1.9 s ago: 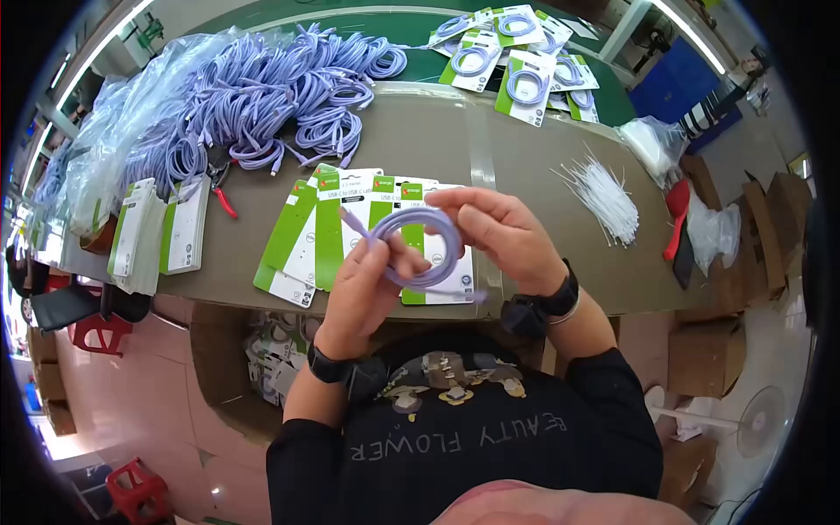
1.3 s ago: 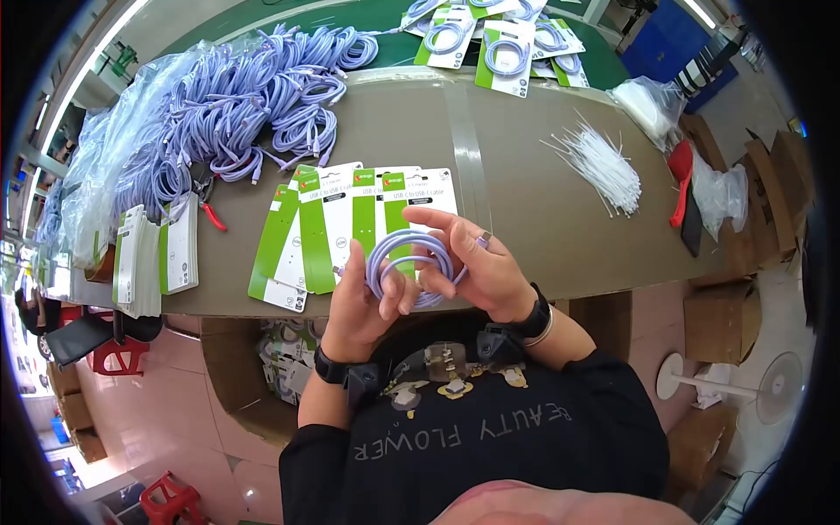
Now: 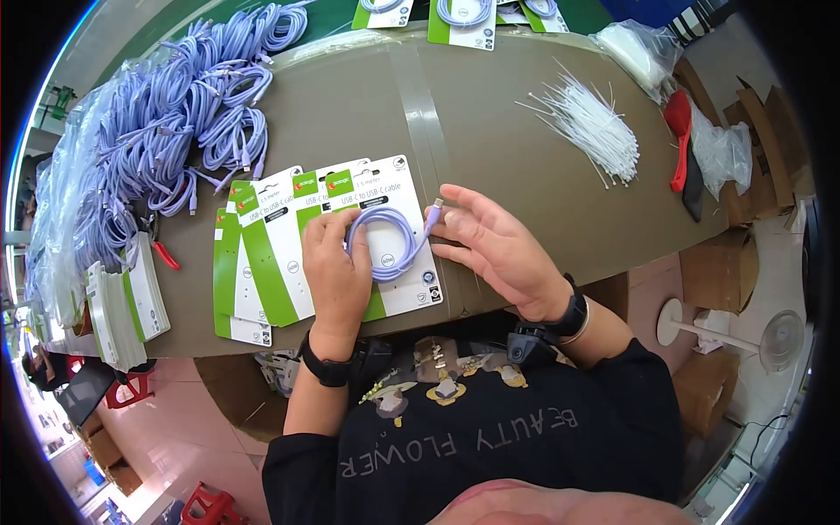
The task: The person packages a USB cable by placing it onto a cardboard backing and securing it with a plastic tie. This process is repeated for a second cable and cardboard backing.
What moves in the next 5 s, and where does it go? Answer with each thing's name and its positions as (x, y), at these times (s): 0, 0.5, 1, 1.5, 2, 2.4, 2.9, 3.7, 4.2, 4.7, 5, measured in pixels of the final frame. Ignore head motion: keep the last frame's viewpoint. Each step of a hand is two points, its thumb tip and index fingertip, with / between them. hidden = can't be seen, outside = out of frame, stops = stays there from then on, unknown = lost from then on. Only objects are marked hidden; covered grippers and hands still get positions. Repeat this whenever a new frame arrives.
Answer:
coiled purple USB cable: (385, 244) (379, 249) (378, 211) (227, 246) (253, 229) (267, 197) (299, 196) (346, 178) (387, 206) (388, 237) (387, 248)
green and white cardboard backing: (388, 236) (385, 238) (386, 200) (290, 216) (324, 217) (346, 184) (367, 161) (404, 170) (408, 207) (408, 245) (407, 251)
white plastic zip tie: hidden hidden hidden hidden hidden (606, 108) (401, 221) hidden hidden (460, 221) (410, 270)
left hand: (362, 230)/(360, 213) (361, 233)/(359, 215) (411, 270)/(403, 233) (286, 284)/(283, 249) (291, 271)/(300, 233) (313, 238)/(323, 197) (340, 225)/(335, 192) (372, 229)/(371, 198) (387, 259)/(388, 229) (385, 284)/(399, 262) (389, 293)/(401, 278)
right hand: (453, 209)/(443, 190) (401, 233)/(392, 206) (392, 220)/(399, 204) (586, 147)/(591, 128) (610, 149)/(615, 149) (612, 110)/(596, 111) (447, 239)/(459, 231) (399, 217)/(403, 202) (416, 200)/(417, 159) (433, 218)/(437, 209) (423, 249)/(418, 259)

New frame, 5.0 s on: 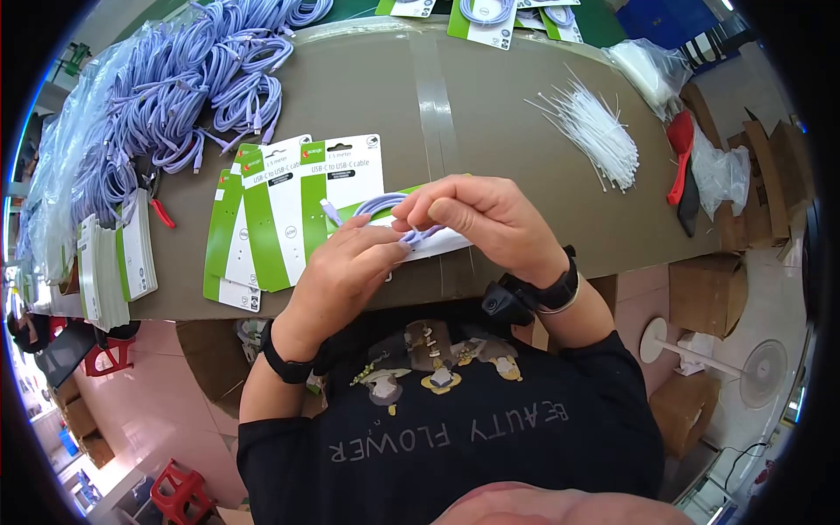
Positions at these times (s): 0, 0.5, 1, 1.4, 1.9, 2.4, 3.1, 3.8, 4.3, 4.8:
coiled purple USB cable: (390, 217) (391, 217) (390, 215) (389, 213) (388, 211) (391, 221) (350, 206) (317, 193) stops
green and white cardboard backing: (407, 226) (406, 224) (406, 223) (406, 221) (417, 210) (411, 221) (383, 272) (388, 243) stops
white plastic zip tie: (413, 232) (408, 222) (409, 221) (406, 225) (409, 246) (413, 268) (412, 248) (412, 233) stops
left hand: (387, 262)/(401, 247) (384, 263)/(404, 245) (384, 260)/(401, 244) (387, 256)/(399, 240) (377, 244)/(382, 211) (373, 254)/(377, 234) (375, 239)/(375, 187) (398, 244)/(398, 233) stops
right hand: (428, 214)/(422, 222) (424, 221)/(423, 206) (424, 218)/(421, 208) (422, 228)/(418, 219) (426, 243)/(414, 238) (423, 261)/(416, 254) (431, 297)/(439, 289) (424, 234)/(414, 229) (419, 238)/(418, 229) (428, 249)/(423, 236)

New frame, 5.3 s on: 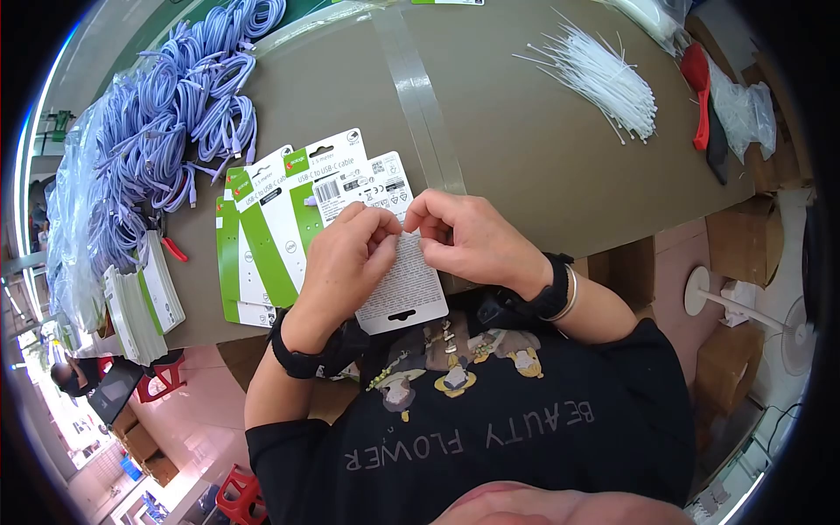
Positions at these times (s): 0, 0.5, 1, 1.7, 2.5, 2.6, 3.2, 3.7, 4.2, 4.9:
coiled purple USB cable: (310, 202) (310, 202) (310, 202) (354, 220) (408, 241) (408, 242) (408, 246) (415, 247) (400, 252) (337, 228)
green and white cardboard backing: (381, 243) (379, 244) (380, 242) (354, 222) (408, 242) (415, 242) (415, 241) (415, 245) (412, 245) (364, 213)
white plastic zip tie: (402, 231) (397, 238) (407, 218) (388, 239) (423, 304) (427, 305) (436, 301) (436, 302) (430, 272) (421, 228)
left hand: (391, 240)/(392, 231) (385, 245)/(382, 235) (385, 252)/(388, 219) (284, 236)/(272, 207) (369, 241)/(364, 218) (369, 243)/(366, 218) (370, 240)/(370, 208) (375, 245)/(382, 211) (368, 238)/(366, 206) (325, 234)/(327, 203)
right hand: (426, 243)/(417, 228) (409, 237)/(411, 219) (423, 214)/(425, 209) (399, 228)/(382, 182) (418, 230)/(408, 197) (424, 209)/(408, 179) (393, 190)/(391, 183) (420, 219)/(413, 205) (419, 224)/(414, 205) (626, 109)/(628, 101)

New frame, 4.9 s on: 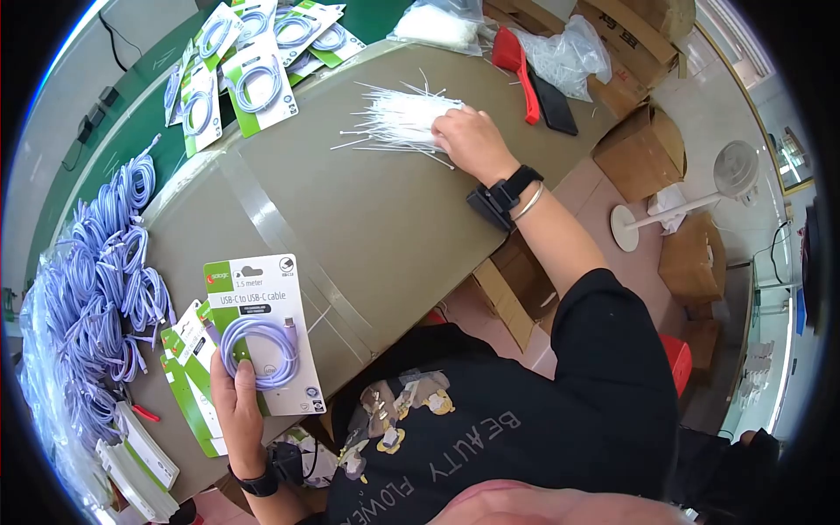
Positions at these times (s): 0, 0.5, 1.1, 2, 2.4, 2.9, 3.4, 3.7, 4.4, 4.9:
coiled purple USB cable: (259, 353) (249, 364) hidden hidden (248, 375) (271, 338) (275, 331) (267, 328) (278, 332) (285, 336)
green and white cardboard backing: (264, 336) (255, 348) (187, 400) (203, 416) (244, 362) (266, 321) (274, 309) (264, 306) (269, 307) (275, 308)
white plastic zip tie: (310, 329) (308, 331) (223, 410) (252, 448) (305, 348) hidden hidden hidden hidden hidden
white plastic zip tie: hidden hidden (252, 273) (251, 380) (249, 371) (248, 360) (261, 350) (271, 324) (276, 336) (284, 341)
left hand: (242, 362)/(235, 338) (230, 377)/(222, 350) (188, 410)/(210, 359) (194, 418)/(227, 375) (218, 389)/(225, 354) (257, 359)/(237, 334) (268, 352)/(245, 322) (266, 348)/(246, 316) (263, 348)/(261, 320) (272, 349)/(265, 320)
right hand: (439, 138)/(438, 130) (433, 129)/(432, 128) (284, 285)/(287, 283) (277, 369)/(280, 364) (265, 280)/(255, 271) (289, 375)/(270, 374) (282, 354)/(271, 351) (284, 316)/(276, 319) (291, 343)/(286, 317) (298, 346)/(289, 322)

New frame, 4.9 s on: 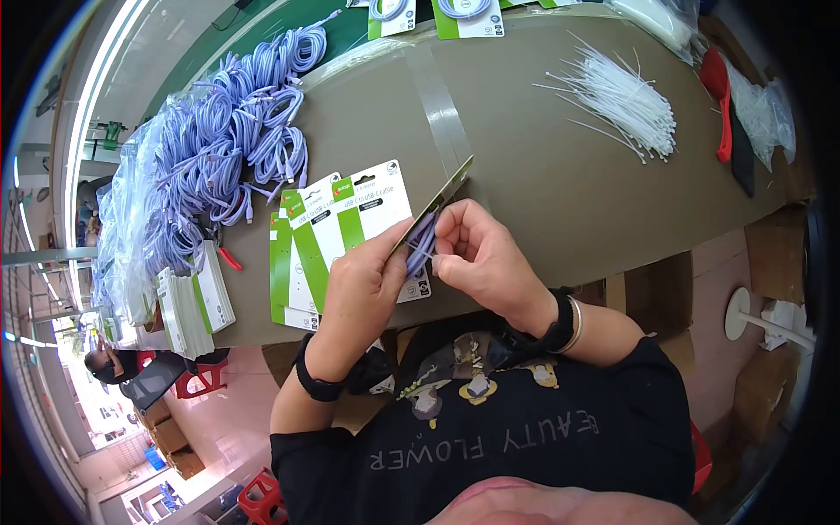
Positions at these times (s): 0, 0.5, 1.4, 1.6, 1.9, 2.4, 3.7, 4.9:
coiled purple USB cable: (421, 245) (427, 249) (424, 246) (423, 245) (424, 246) (420, 248) hidden (410, 263)
green and white cardboard backing: (428, 214) (436, 214) (433, 209) (432, 211) (433, 212) (426, 214) (419, 220) (416, 261)
white plastic zip tie: (423, 251) (428, 254) (418, 249) (418, 248) (416, 249) (410, 243) hidden (393, 242)
left hand: (405, 253)/(411, 222) (408, 258)/(414, 226) (406, 255)/(403, 220) (406, 256)/(406, 220) (406, 256)/(403, 211) (401, 258)/(394, 221) (404, 276)/(408, 242) (394, 273)/(378, 243)
right hand: (435, 262)/(437, 234) (441, 263)/(441, 233) (429, 257)/(439, 234) (430, 255)/(441, 233) (425, 256)/(440, 234) (424, 258)/(440, 236) (440, 242)/(453, 226) (422, 243)/(429, 223)

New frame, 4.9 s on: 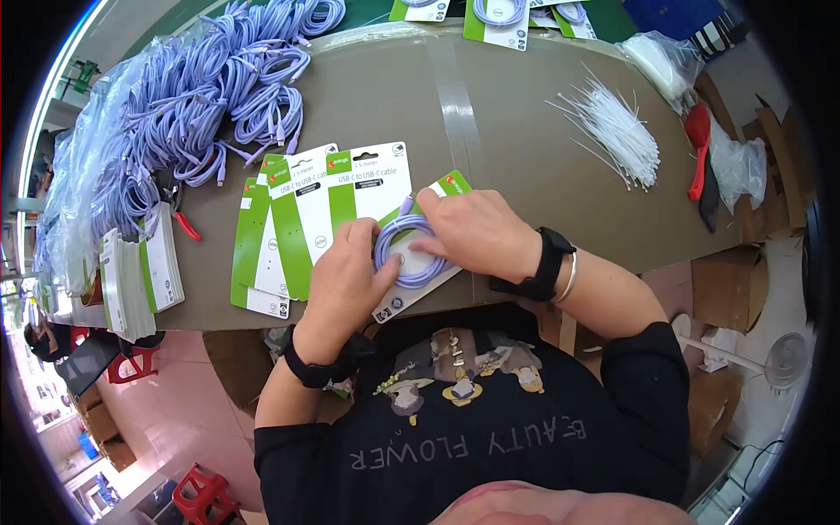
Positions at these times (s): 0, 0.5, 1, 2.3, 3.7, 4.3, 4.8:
coiled purple USB cable: (411, 251) (410, 259) (399, 261) (393, 266) (392, 274) (394, 275) (477, 284)
green and white cardboard backing: (417, 249) (412, 252) (404, 255) (404, 260) (402, 270) (412, 252) (491, 259)
white plastic zip tie: (395, 226) (390, 233) (385, 240) (388, 242) (384, 248) (370, 254) (442, 254)
left hand: (390, 260)/(376, 225) (376, 264)/(380, 231) (370, 267)/(375, 236) (401, 309)/(370, 236) (373, 265)/(375, 245) (366, 279)/(368, 248) (432, 293)/(451, 261)
right hand: (427, 231)/(437, 212) (417, 242)/(421, 232) (417, 225)/(407, 215) (427, 264)/(416, 245) (418, 238)/(415, 229) (506, 158)/(496, 149) (495, 211)/(445, 212)

